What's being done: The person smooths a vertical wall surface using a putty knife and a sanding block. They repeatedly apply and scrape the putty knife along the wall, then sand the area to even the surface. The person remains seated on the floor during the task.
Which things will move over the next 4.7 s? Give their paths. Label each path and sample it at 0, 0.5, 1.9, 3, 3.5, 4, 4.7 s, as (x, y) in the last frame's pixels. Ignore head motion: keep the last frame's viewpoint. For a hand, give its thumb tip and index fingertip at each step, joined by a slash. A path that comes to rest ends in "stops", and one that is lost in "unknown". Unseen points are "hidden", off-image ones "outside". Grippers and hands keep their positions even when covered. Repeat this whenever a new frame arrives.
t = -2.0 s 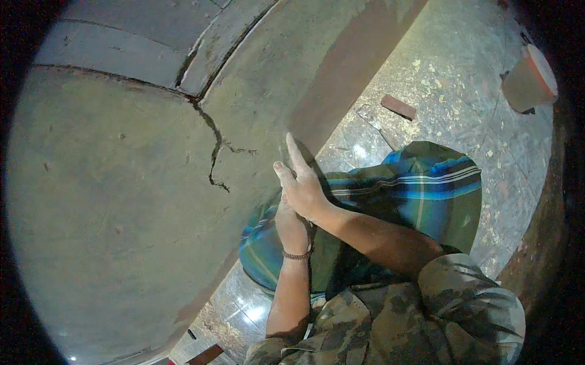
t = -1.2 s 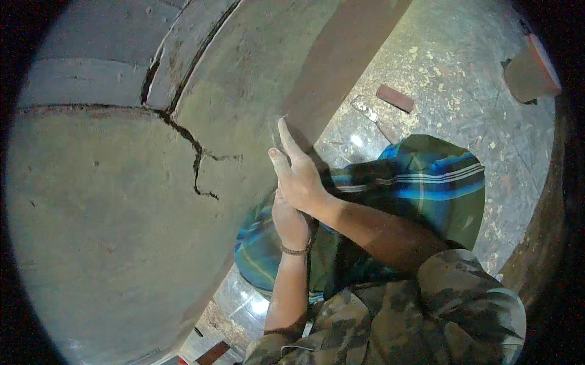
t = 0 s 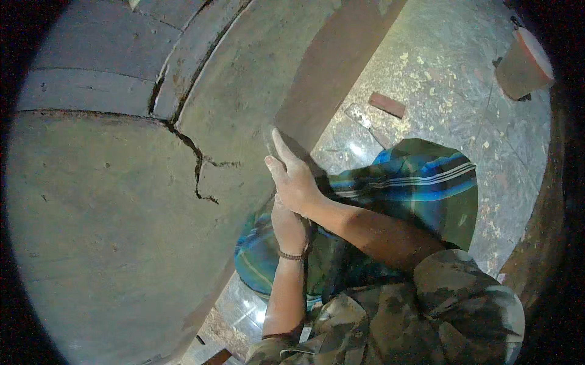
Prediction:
metal putty knife: (274, 151) (275, 145) (285, 153) (281, 148) (279, 146) (282, 125) (284, 125)
left hand: (298, 197)/(295, 186) (297, 191)/(294, 180) (302, 194)/(297, 196) (301, 193)/(292, 177) (299, 196)/(294, 181) (302, 187)/(296, 172) (303, 178)/(300, 163)
right hand: (269, 156)/(279, 128) (271, 150)/(281, 122) (285, 157)/(285, 142) (272, 148)/(283, 122) (271, 149)/(282, 125) (274, 137)/(286, 117) (278, 127)/(291, 107)

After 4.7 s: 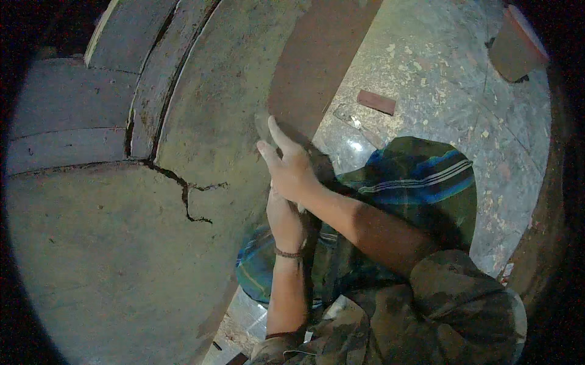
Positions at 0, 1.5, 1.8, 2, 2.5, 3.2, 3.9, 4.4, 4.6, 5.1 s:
metal putty knife: (268, 139) (279, 95) (283, 97) (288, 69) (287, 69) (293, 50) (305, 29) (299, 36) (304, 29) (302, 24)
left hand: (292, 190)/(289, 175) (307, 147)/(309, 139) (314, 141)/(316, 137) (309, 136)/(312, 135) (316, 129)/(318, 121) (314, 111)/(319, 110) (325, 93)/(326, 88) (327, 82)/(329, 78) (335, 81)/(331, 75) (327, 92)/(325, 89)
right hand: (260, 143)/(273, 119) (274, 93)/(287, 73) (278, 90)/(292, 67) (281, 90)/(293, 72) (283, 71)/(295, 58) (287, 61)/(297, 53) (296, 39)/(308, 28) (298, 33)/(311, 22) (296, 39)/(305, 30) (294, 34)/(303, 26)

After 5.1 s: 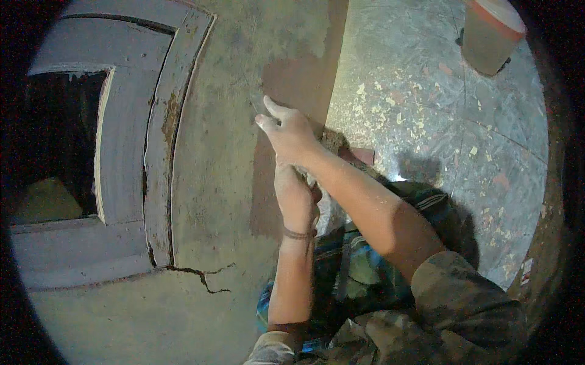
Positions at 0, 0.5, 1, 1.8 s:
metal putty knife: (261, 109) (263, 109) (269, 73) (280, 129)
left hand: (300, 171)/(300, 164) (300, 151)/(303, 147) (308, 131)/(308, 130) (309, 177)/(301, 163)
right hand: (255, 127)/(265, 108) (260, 96)/(271, 68) (263, 84)/(274, 67) (271, 135)/(282, 114)

